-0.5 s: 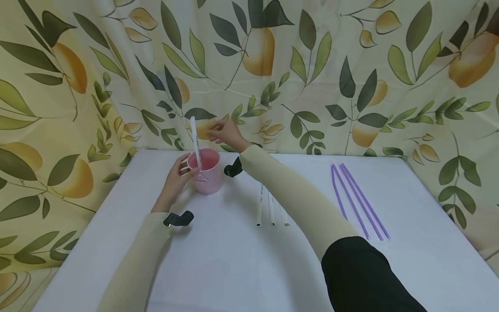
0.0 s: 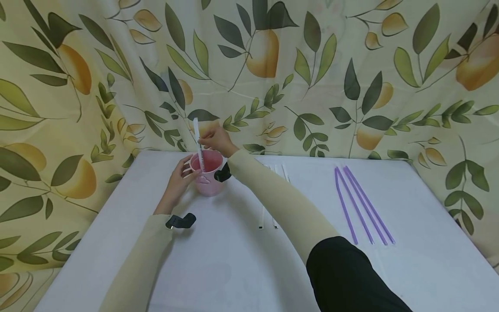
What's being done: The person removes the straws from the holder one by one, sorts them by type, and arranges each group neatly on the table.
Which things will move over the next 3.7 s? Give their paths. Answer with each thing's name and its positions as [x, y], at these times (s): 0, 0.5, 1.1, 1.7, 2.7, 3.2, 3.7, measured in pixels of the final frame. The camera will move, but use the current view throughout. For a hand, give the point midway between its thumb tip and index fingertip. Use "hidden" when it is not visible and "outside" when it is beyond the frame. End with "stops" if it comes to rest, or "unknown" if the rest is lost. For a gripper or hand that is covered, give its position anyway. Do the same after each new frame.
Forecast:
white paper-wrapped straw: [200, 152] [201, 151] [203, 145] [205, 121] [249, 154] [253, 182] [253, 190]
right hand: [209, 141] [208, 145] [209, 136] [211, 108] [255, 139] [261, 166] [263, 174]

